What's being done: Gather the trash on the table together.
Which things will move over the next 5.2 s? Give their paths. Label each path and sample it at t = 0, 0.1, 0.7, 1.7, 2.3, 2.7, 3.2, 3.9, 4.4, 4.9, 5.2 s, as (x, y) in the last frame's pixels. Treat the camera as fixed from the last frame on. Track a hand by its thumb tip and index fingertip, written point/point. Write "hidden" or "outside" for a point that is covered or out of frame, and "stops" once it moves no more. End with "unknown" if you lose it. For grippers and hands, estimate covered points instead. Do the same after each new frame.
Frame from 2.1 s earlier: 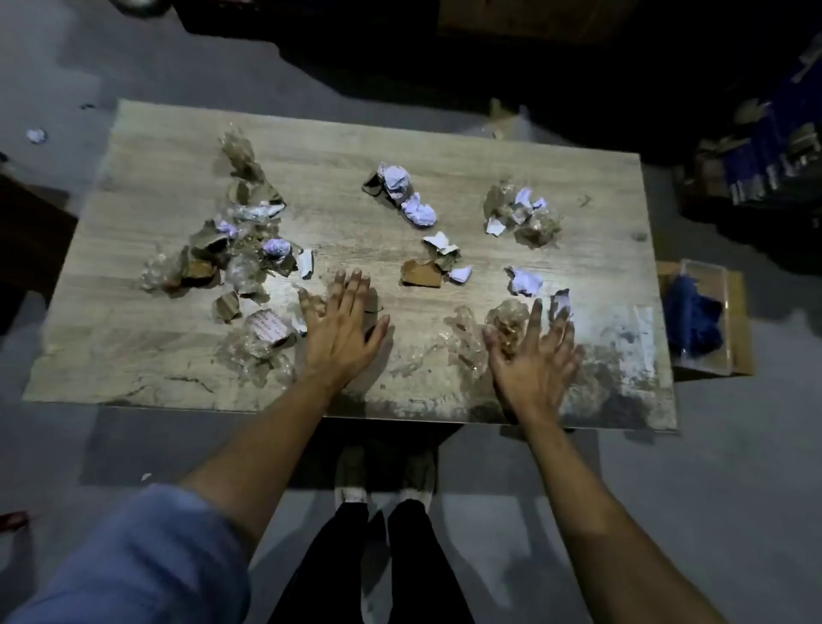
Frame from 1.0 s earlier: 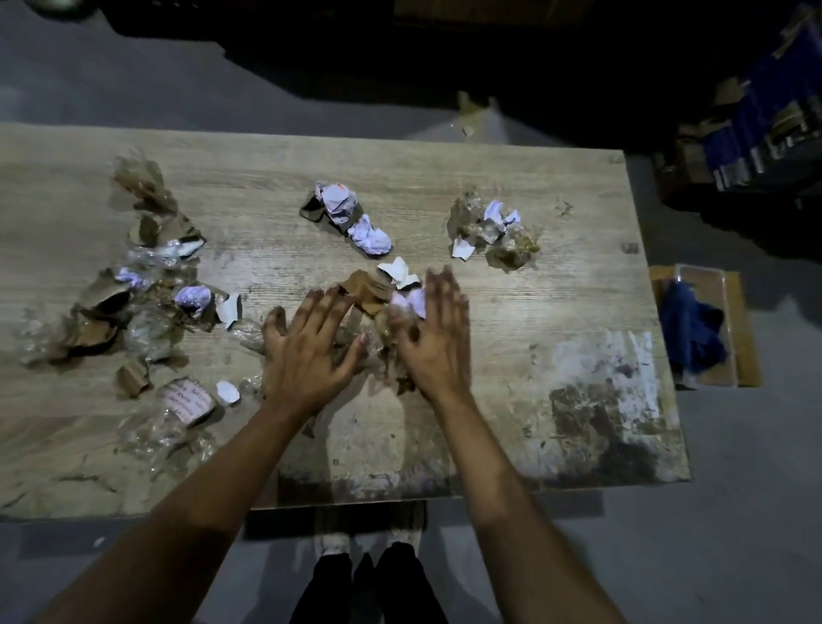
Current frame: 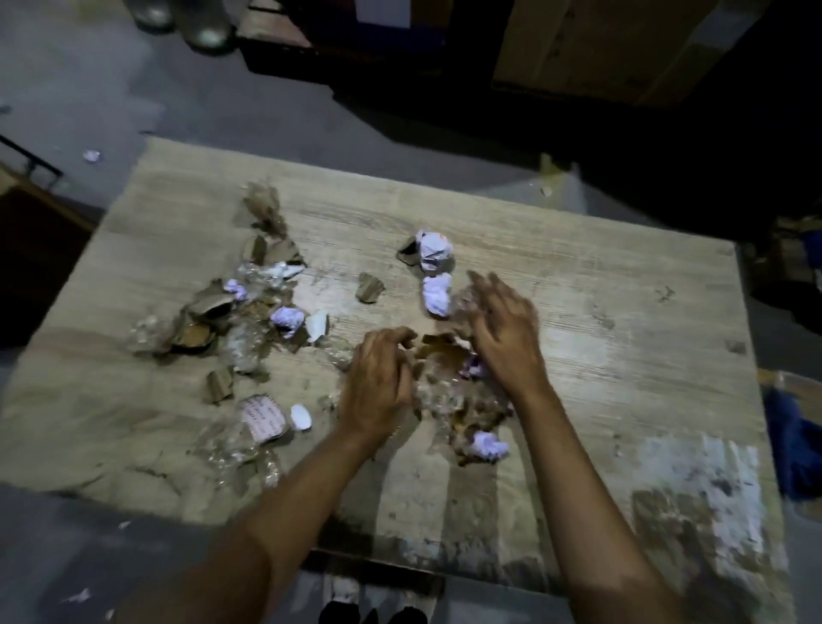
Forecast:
bunch of crumpled tape and scraps: (456, 386) (459, 391) (432, 359) (382, 335) (378, 323) (374, 328) (371, 332) (363, 334) (347, 356) (374, 349) (382, 359)
cardboard scrap with red print: (262, 418) (262, 418) (262, 418) (262, 418) (262, 418) (262, 418) (279, 419) (361, 428) stops
crumpled brownish tape wad: (263, 206) (263, 206) (263, 206) (263, 206) (324, 202) (342, 207) (342, 207) (342, 207) (367, 293) (347, 269) (352, 271)
clump of tape, cardboard and paper: (229, 315) (229, 315) (229, 315) (341, 300) (344, 299) (352, 303) (349, 308) (349, 308) (342, 338) (352, 336) (367, 351)
left hand: (401, 356)/(408, 335) (391, 349)/(398, 323) (372, 314)/(377, 305) (301, 308)/(293, 267) (296, 201)/(303, 191) (330, 274)/(333, 233) (228, 401)/(225, 362) (345, 165)/(352, 160) (357, 278)/(372, 269) (322, 312)/(341, 297) (360, 313)/(357, 285)
right hand: (474, 307)/(474, 277) (481, 333)/(499, 295) (392, 372)/(420, 331) (394, 365)/(405, 346) (398, 364)/(409, 349) (394, 363)/(406, 347) (393, 362)/(407, 346) (395, 365)/(407, 347) (394, 364)/(406, 347) (428, 371)/(450, 335) (425, 371)/(427, 346)

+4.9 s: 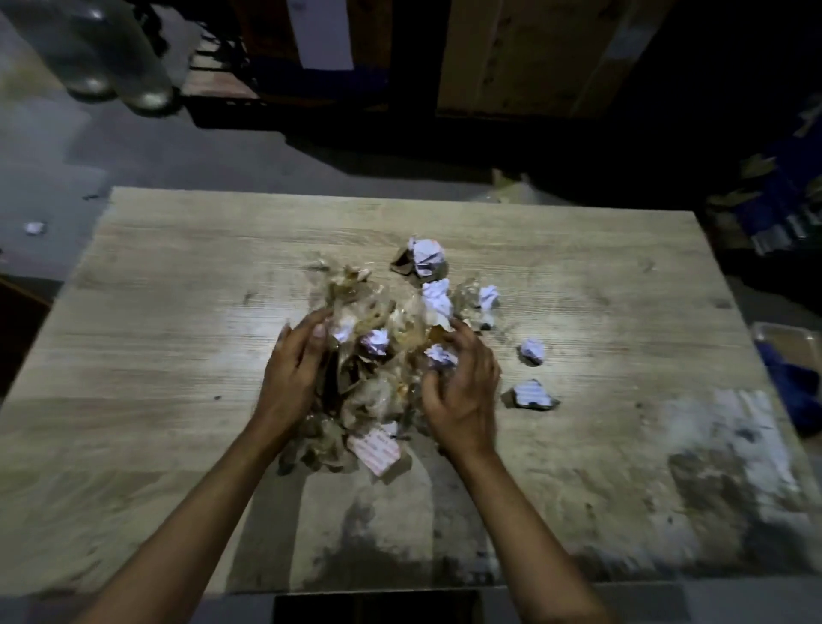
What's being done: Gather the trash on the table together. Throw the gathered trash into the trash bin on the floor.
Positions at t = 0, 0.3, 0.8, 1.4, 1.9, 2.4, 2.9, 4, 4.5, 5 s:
bunch of crumpled tape and scraps: (379, 360) (390, 370) (407, 370) (409, 379) (397, 372) (422, 380) (431, 398) (296, 361) outside outside
large crumpled paper ball: (426, 256) (426, 256) (430, 260) (424, 273) (424, 273) (424, 273) (424, 273) (424, 273) (424, 273) hidden
crumpled brownish tape wad: (340, 280) (347, 280) hidden hidden (350, 297) (350, 297) (350, 297) (350, 297) (350, 297) hidden
clump of clear tape and paper bits: (479, 301) (479, 301) (479, 301) (479, 301) (466, 291) (471, 296) (471, 296) (471, 296) (471, 296) hidden
clump of tape, cardboard and paper: (357, 347) (378, 358) (376, 375) (376, 375) (365, 377) hidden hidden hidden hidden hidden
left hand: (322, 327)/(337, 312) (361, 323)/(352, 296) (435, 251)/(442, 240) (374, 279)/(383, 264) (320, 358)/(324, 325) (446, 421)/(425, 344) (410, 398)/(395, 385) (306, 360)/(272, 375) outside outside
right hand: (440, 371)/(455, 332) (436, 373)/(433, 346) (453, 366)/(460, 361) (556, 326)/(522, 375) (465, 301)/(464, 278) (445, 413)/(447, 344) (467, 410)/(483, 404) (357, 345)/(388, 338) outside outside

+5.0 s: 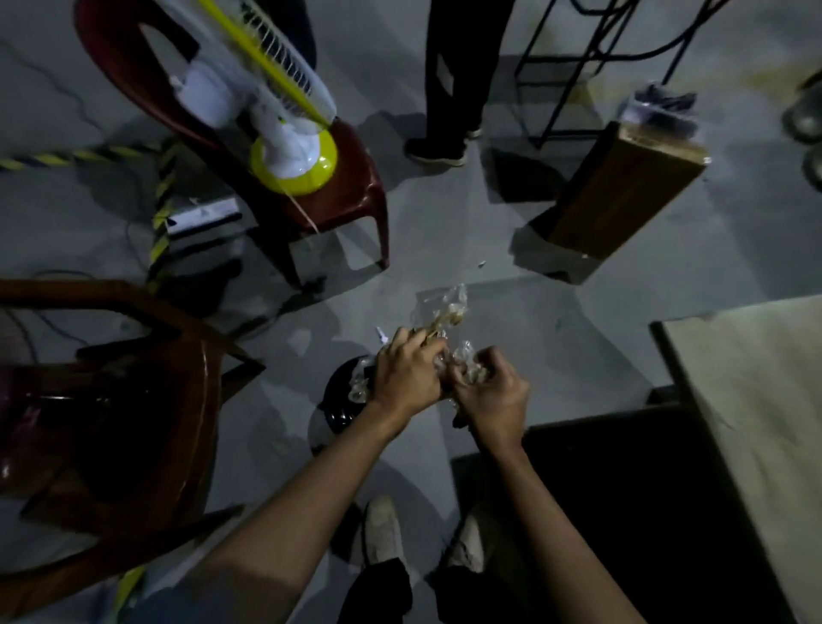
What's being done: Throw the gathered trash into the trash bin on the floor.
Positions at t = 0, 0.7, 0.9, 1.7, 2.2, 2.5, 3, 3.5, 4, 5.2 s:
bunch of crumpled tape and scraps: (443, 354) (368, 389) (369, 394) (374, 390) (369, 393) (370, 400) (374, 397) (376, 396) (377, 401) (370, 392)
left hand: (440, 366)/(441, 354) (365, 375)/(370, 383) (371, 396)/(375, 387) (364, 394)/(373, 387) (363, 392)/(369, 382) (362, 391)/(368, 381) (370, 400)/(365, 392) (359, 401)/(365, 389) (366, 410)/(367, 392) (359, 409)/(362, 397)
right hand: (448, 361)/(474, 373) (368, 382)/(380, 389) (371, 379)/(380, 389) (389, 396)/(384, 389) (351, 432)/(362, 430) (396, 419)/(401, 419) (398, 413)/(404, 409) (409, 414)/(410, 413) (409, 413)/(409, 413) (391, 402)/(388, 392)

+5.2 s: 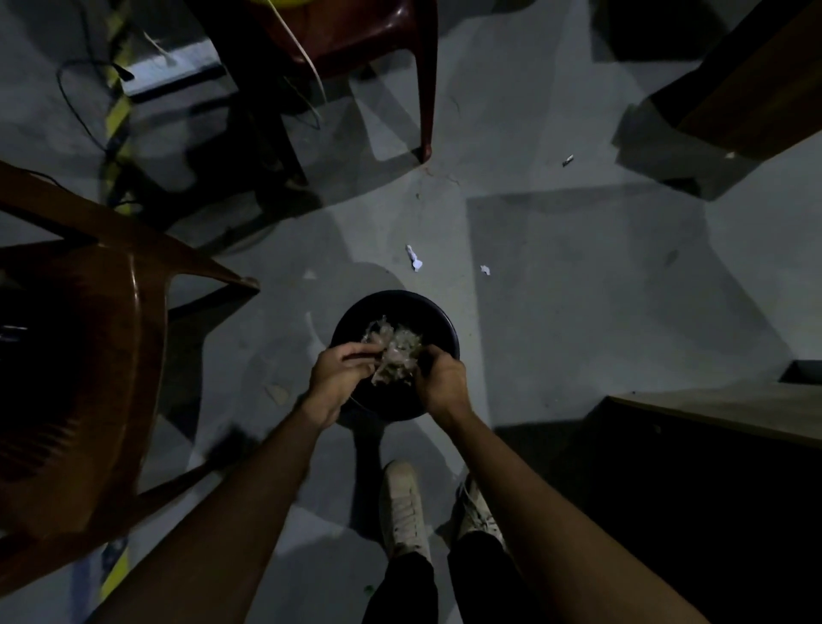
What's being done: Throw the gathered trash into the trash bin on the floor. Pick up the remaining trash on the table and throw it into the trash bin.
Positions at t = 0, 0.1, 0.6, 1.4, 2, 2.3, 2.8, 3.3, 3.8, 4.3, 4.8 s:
left hand: (374, 374)/(379, 356) (376, 375)/(379, 358) (603, 235)/(508, 101) unknown
right hand: (424, 369)/(420, 351) (426, 369)/(422, 352) outside unknown

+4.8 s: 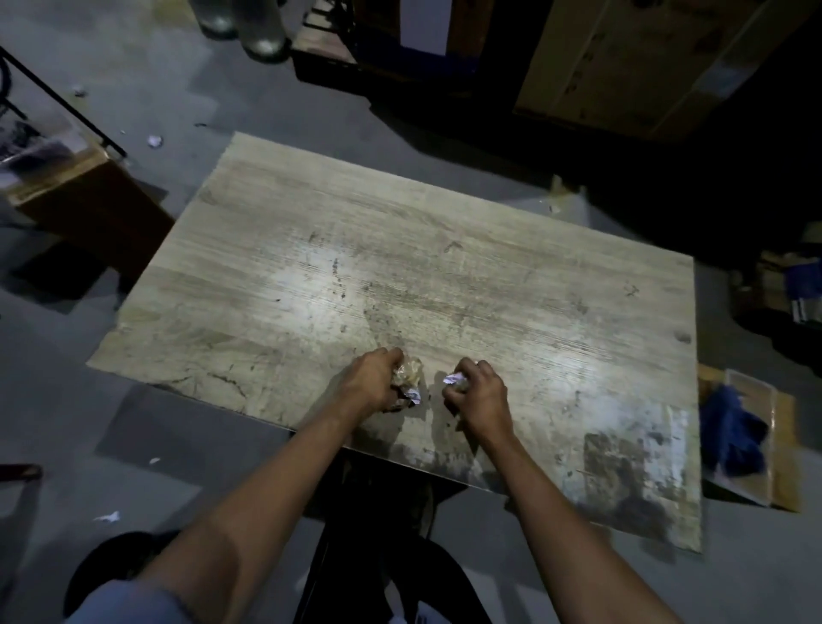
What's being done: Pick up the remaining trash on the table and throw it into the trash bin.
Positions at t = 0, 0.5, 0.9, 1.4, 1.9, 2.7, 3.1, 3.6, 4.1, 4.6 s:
large crumpled paper ball: (456, 381) (315, 392) (84, 566) (126, 564) (141, 559) (151, 557) stops
cardboard scrap with red print: (410, 395) (241, 430) outside hidden hidden hidden hidden hidden hidden hidden
crumpled brownish tape wad: (407, 373) (205, 412) outside (77, 615) (95, 598) (125, 601) stops
small crumpled paper ball: (515, 362) (515, 362) (515, 362) (515, 362) (515, 362) (515, 362) (515, 362) (515, 362) (515, 362) (388, 364)
left hand: (405, 398)/(399, 368) (233, 429)/(215, 410) outside (94, 610)/(84, 621) (94, 585)/(90, 594) (97, 617)/(93, 605) outside/(75, 612) outside (101, 456)/(90, 419) (184, 464)/(174, 432)
right hand: (451, 393)/(457, 382) (293, 419)/(300, 406) (29, 623)/(42, 607) (69, 600)/(96, 585) (109, 571)/(114, 562) (108, 566)/(107, 576) (107, 568)/(110, 569) outside (266, 394)/(308, 344) (375, 428)/(368, 398)

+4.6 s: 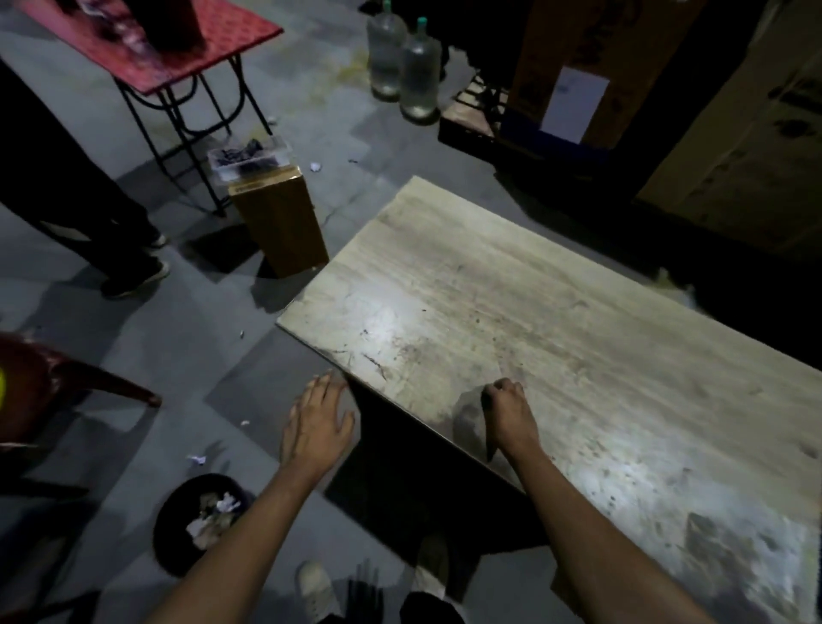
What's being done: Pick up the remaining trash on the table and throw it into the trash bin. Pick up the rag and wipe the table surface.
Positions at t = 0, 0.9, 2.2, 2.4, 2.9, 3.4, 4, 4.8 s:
small crumpled paper ball: (501, 390) (193, 509) hidden hidden hidden hidden hidden hidden
left hand: (348, 412)/(341, 387) (136, 567)/(130, 547) (428, 262)/(394, 190) (599, 293)/(574, 219) outside outside outside/(820, 513) outside/(818, 515)
right hand: (488, 439)/(487, 411) (195, 530)/(195, 510) (488, 285)/(582, 216) (668, 322)/(788, 267) outside outside outside outside

